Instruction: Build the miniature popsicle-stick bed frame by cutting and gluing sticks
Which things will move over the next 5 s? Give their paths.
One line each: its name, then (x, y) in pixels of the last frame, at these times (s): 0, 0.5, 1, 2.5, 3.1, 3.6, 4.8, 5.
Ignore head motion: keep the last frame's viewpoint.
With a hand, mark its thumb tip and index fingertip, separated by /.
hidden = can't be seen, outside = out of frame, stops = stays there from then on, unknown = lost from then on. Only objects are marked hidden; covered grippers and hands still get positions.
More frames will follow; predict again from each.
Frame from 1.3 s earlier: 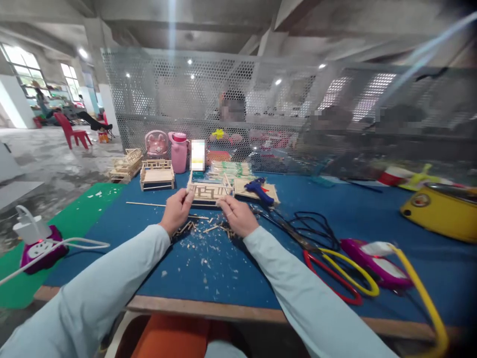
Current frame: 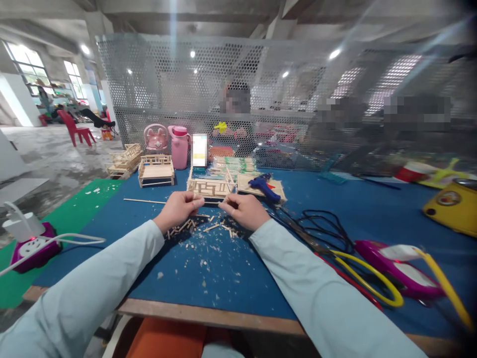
short wooden stick: (201, 216) (201, 216) (201, 216) (209, 214) (211, 212) (215, 214) stops
left hand: (205, 203)/(203, 208) (211, 209)/(206, 217) (189, 215)/(187, 208) (208, 217)/(205, 219) (215, 217)/(206, 227) stops
right hand: (217, 207)/(224, 212) (209, 213)/(224, 222) (216, 212)/(212, 209) (211, 212)/(209, 216) (213, 206)/(222, 222) (231, 196)/(233, 192) (219, 210)/(226, 217) (220, 210)/(220, 214)

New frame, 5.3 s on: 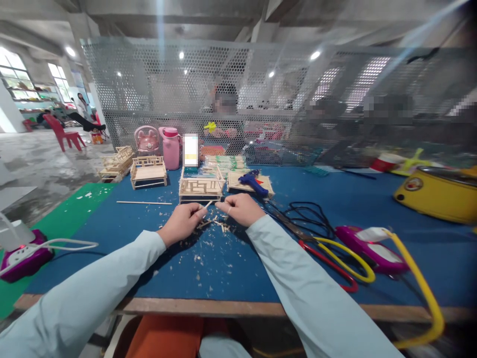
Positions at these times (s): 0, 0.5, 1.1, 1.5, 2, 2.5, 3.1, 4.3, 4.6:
short wooden stick: (209, 204) (209, 200) (210, 207) (214, 201) (208, 201) (226, 194) (222, 191) stops
left hand: (207, 209)/(201, 220) (206, 205)/(202, 217) (209, 211)/(201, 223) (196, 199)/(198, 204) (208, 211)/(200, 224) (208, 210)/(203, 222) (206, 207)/(197, 222) (207, 217)/(209, 221) (207, 218)/(207, 222)
right hand: (216, 205)/(232, 212) (222, 191)/(222, 203) (212, 207)/(212, 210) (219, 199)/(220, 203) (209, 207)/(207, 206) (227, 186)/(228, 190) (220, 192)/(220, 193) stops

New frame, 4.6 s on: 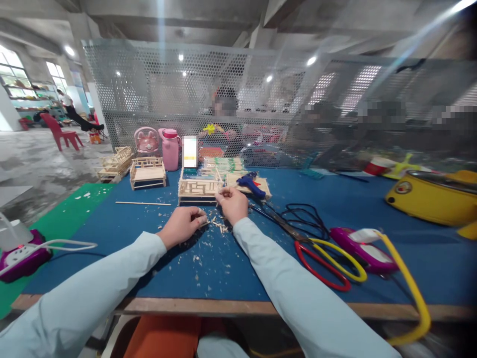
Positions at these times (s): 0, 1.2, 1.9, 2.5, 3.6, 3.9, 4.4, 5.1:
left hand: (205, 219)/(206, 223) (204, 213)/(206, 215) (191, 218)/(205, 214) (197, 218)/(205, 219) (201, 220)/(209, 218) (201, 220)/(209, 219) (201, 220)/(209, 219) (223, 202)/(224, 203)
right hand: (216, 195)/(219, 194) (216, 195)/(220, 194) (217, 195)/(220, 194) (218, 194)/(223, 195) (216, 201)/(220, 199) (216, 199)/(221, 200) (225, 195)/(225, 184) (219, 181)/(217, 183)

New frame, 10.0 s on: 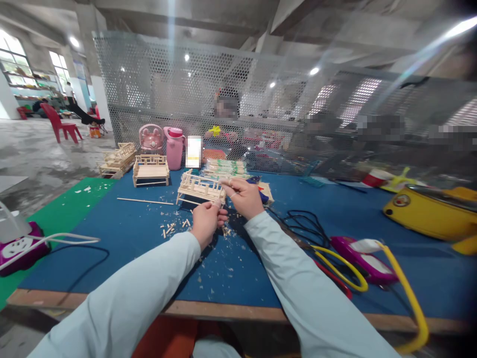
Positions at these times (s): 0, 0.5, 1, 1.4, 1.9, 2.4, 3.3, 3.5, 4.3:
short wooden stick: (224, 190) (224, 190) (225, 192) (224, 194) (220, 196) (222, 198) (220, 197) (219, 199) (240, 223)
left hand: (220, 200)/(222, 207) (220, 201)/(223, 207) (220, 200)/(223, 207) (221, 200)/(222, 207) (221, 199)/(221, 208) (222, 202)/(224, 208) (219, 193)/(222, 201) (223, 202)/(218, 211) (236, 225)/(234, 234)
right hand: (224, 185)/(217, 183) (224, 185)/(220, 181) (230, 182)/(230, 173) (227, 187)/(228, 193) (222, 188)/(222, 193) (223, 189)/(221, 192) (222, 191)/(223, 196) (223, 197)/(223, 199) (265, 222)/(263, 223)

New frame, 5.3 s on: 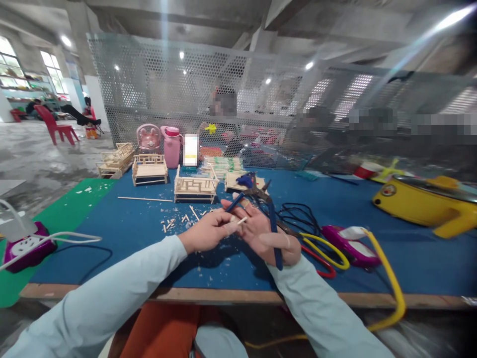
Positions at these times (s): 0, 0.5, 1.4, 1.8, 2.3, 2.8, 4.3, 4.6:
short wooden stick: (241, 221) (220, 198) (223, 201) (219, 206) (216, 207) (213, 202) stops
blue-handled cutting pliers: (261, 202) (249, 208) (236, 214) (233, 221) (239, 209) hidden hidden hidden
left hand: (240, 223)/(240, 234) (224, 203)/(220, 214) (226, 206)/(222, 215) (222, 207)/(213, 229) (218, 210)/(219, 221) (219, 209)/(216, 219) (213, 208)/(212, 214) (212, 207)/(211, 210)
right hand: (256, 231)/(229, 199) (253, 228)/(240, 199) (247, 231)/(228, 206) (241, 234)/(225, 209) (236, 217)/(246, 204) (215, 198)/(215, 202) (213, 184)/(213, 187) (213, 185)/(213, 188)

